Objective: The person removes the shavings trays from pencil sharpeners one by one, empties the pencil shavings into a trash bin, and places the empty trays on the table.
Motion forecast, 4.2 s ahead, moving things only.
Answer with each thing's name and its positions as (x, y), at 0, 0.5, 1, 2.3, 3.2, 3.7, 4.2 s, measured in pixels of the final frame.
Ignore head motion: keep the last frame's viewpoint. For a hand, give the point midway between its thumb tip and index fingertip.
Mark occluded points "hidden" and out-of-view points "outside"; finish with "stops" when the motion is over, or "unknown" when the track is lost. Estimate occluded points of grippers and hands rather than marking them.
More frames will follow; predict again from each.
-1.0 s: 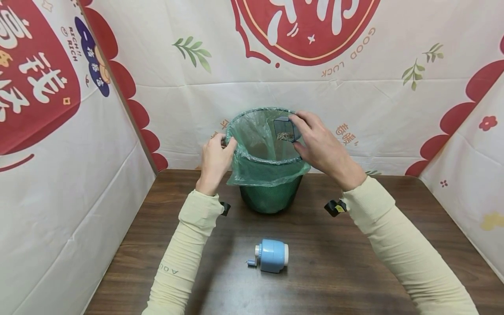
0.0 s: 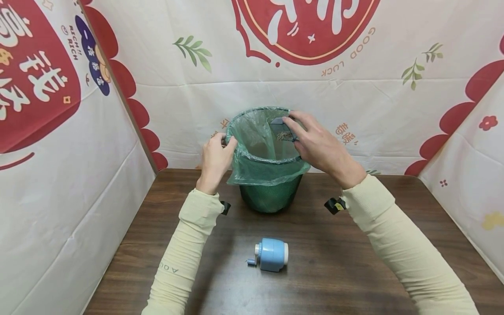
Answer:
clear gray plastic shavings tray: (283, 129) (281, 128) (280, 128) (284, 125) (293, 126) (303, 130) (312, 135)
left hand: (240, 138) (241, 139) (241, 138) (242, 140) (237, 134) (230, 137) (226, 150)
right hand: (297, 131) (296, 132) (294, 130) (300, 128) (310, 128) (320, 131) (329, 138)

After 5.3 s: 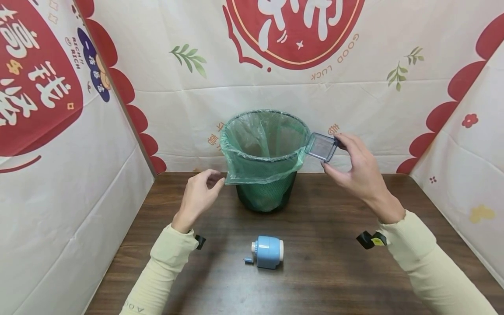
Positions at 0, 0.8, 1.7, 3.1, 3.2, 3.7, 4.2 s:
clear gray plastic shavings tray: (321, 147) (325, 174) (317, 208) (316, 240) (316, 242) (315, 248) (314, 252)
left hand: (231, 178) (231, 185) (230, 189) (227, 193) stops
right hand: (337, 150) (341, 177) (333, 212) (329, 244) (329, 245) (328, 250) (327, 254)

